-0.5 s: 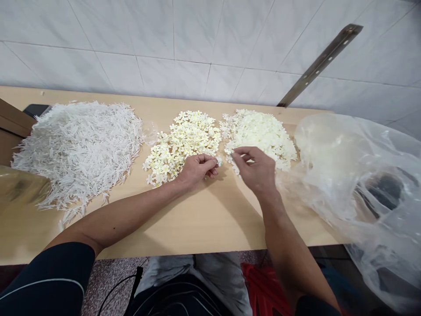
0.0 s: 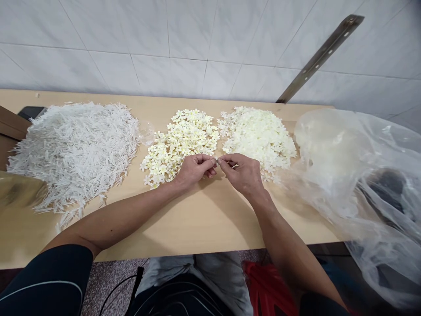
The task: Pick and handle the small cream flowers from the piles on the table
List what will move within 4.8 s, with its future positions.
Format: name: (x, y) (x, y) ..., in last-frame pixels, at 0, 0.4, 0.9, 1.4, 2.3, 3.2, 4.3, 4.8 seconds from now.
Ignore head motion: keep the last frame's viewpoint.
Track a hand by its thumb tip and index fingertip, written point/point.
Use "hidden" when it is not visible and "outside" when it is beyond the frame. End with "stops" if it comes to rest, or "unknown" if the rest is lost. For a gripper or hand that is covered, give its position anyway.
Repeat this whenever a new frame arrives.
small cream flower pieces: hidden hidden hidden hidden hidden hidden (227, 157) (237, 152)
right hand: (221, 161)/(218, 161) (225, 163)/(220, 165) (222, 161)/(218, 162) (220, 160)/(219, 163) (225, 162)/(219, 164) (220, 160)/(221, 160) (229, 157)/(226, 159) (236, 152)/(237, 153)

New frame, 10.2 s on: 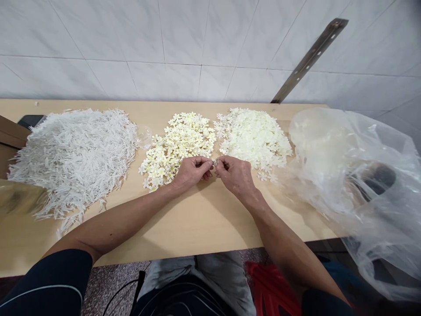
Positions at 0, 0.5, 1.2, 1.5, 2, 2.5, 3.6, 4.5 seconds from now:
right hand: (220, 163)/(217, 170) (215, 162)/(214, 163) (219, 163)/(216, 168) (218, 159)/(215, 160) (216, 162)/(214, 163) (216, 161)/(212, 161) (220, 165)/(216, 167) (217, 163)/(213, 165)

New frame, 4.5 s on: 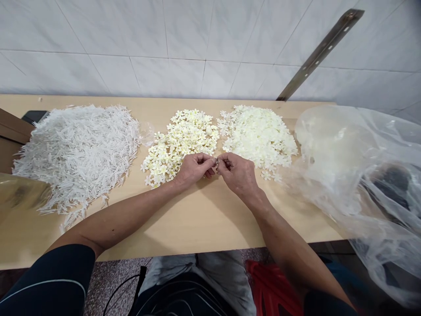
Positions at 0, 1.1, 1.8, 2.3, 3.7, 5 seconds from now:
right hand: (221, 161)/(217, 163) (221, 162)/(217, 164) (220, 162)/(217, 163) (229, 155)/(230, 157) (222, 163)/(224, 160) (221, 158)/(223, 155)

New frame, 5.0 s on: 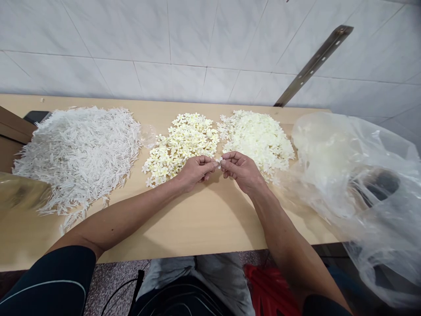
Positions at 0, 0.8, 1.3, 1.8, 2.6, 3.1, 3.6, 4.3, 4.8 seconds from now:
small stack of cream flowers: (220, 163) (218, 162) (205, 171) (212, 166) (213, 166) (218, 164) (218, 163) (227, 161) (227, 161)
left hand: (222, 162)/(215, 166) (218, 162)/(214, 165) (212, 156)/(213, 160) (216, 162)/(212, 156) (215, 160)/(216, 156) (212, 159)/(211, 155) (212, 163)/(214, 160) stops
right hand: (221, 161)/(223, 158) (219, 161)/(222, 166) (237, 148)/(236, 162) (254, 145)/(255, 145) (213, 160)/(218, 168) (219, 161)/(219, 166) (221, 161)/(219, 166) (229, 152)/(227, 163) (229, 153)/(227, 161)

